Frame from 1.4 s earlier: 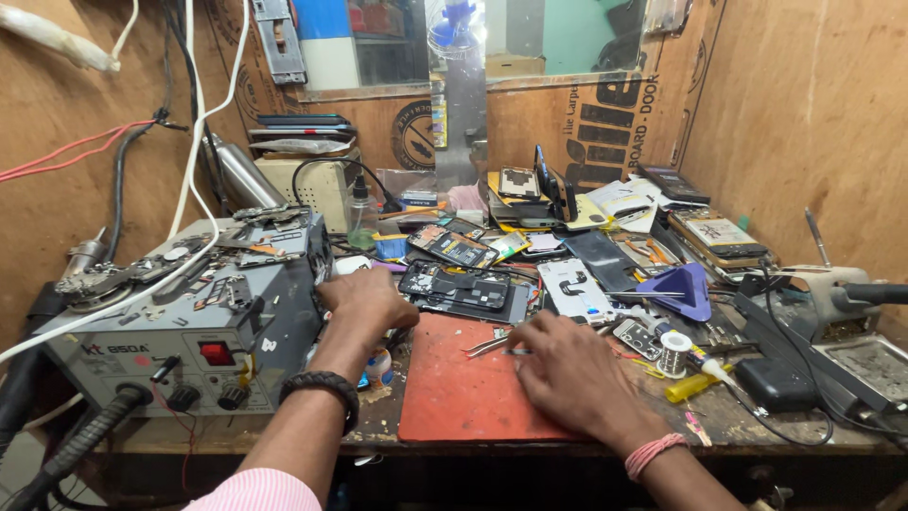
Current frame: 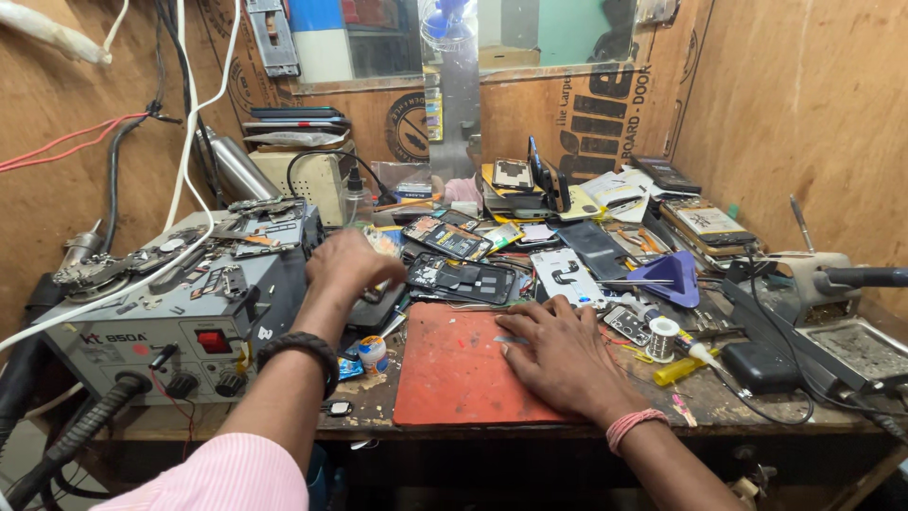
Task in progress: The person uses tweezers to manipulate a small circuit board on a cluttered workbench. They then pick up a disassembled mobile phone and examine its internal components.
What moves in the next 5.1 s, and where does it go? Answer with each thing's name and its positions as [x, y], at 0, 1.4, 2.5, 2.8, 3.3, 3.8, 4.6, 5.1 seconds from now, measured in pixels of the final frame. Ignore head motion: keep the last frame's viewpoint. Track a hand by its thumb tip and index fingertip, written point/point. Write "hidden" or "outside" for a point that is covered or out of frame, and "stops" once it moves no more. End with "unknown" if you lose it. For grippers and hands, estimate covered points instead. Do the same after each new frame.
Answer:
disassembled phone with exposed battery: [380, 247] [513, 295] [521, 319] [518, 316] [498, 296] [502, 301] [549, 283] [548, 286]
metal tweezers: [506, 341] [506, 341] [506, 341] [506, 341] [506, 341] [526, 336] [525, 335] [533, 331]
left hand: [394, 283]/[362, 264] [500, 301]/[494, 291] [465, 299]/[479, 284] [488, 313]/[473, 281] [468, 298]/[445, 267] [472, 303]/[451, 270] [502, 322]/[496, 322] [520, 340]/[510, 339]
right hand: [509, 351]/[500, 319] [559, 278]/[556, 262] [551, 319]/[563, 269] [546, 318]/[574, 260] [553, 318]/[554, 344] [589, 290]/[581, 300] [593, 294]/[606, 275] [591, 293]/[604, 273]

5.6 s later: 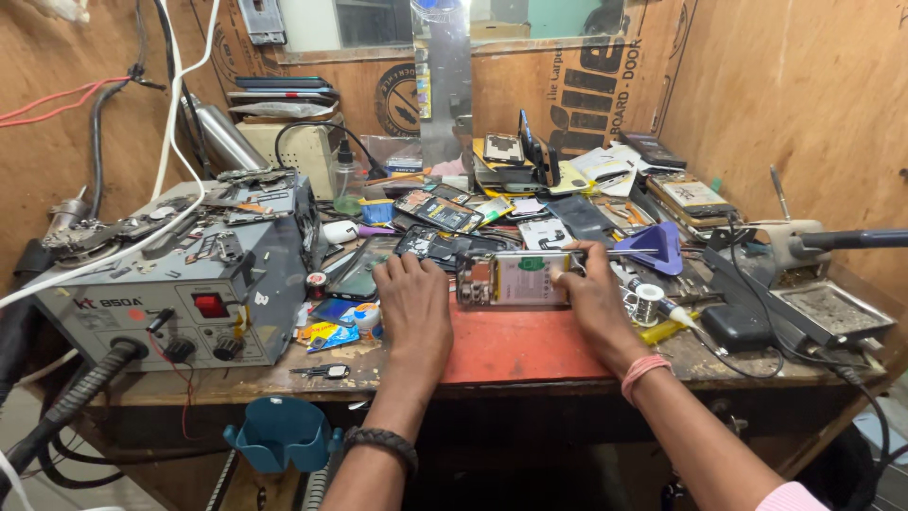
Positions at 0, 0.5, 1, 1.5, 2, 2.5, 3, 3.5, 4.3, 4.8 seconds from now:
left hand: [427, 291]/[423, 276] [457, 274]/[457, 249] [471, 279]/[465, 271] [482, 282]/[477, 271] [481, 284]/[479, 273] [481, 280]/[478, 273] [483, 281]/[479, 271] [473, 284]/[477, 268] [481, 282]/[479, 268] [481, 283]/[480, 265]

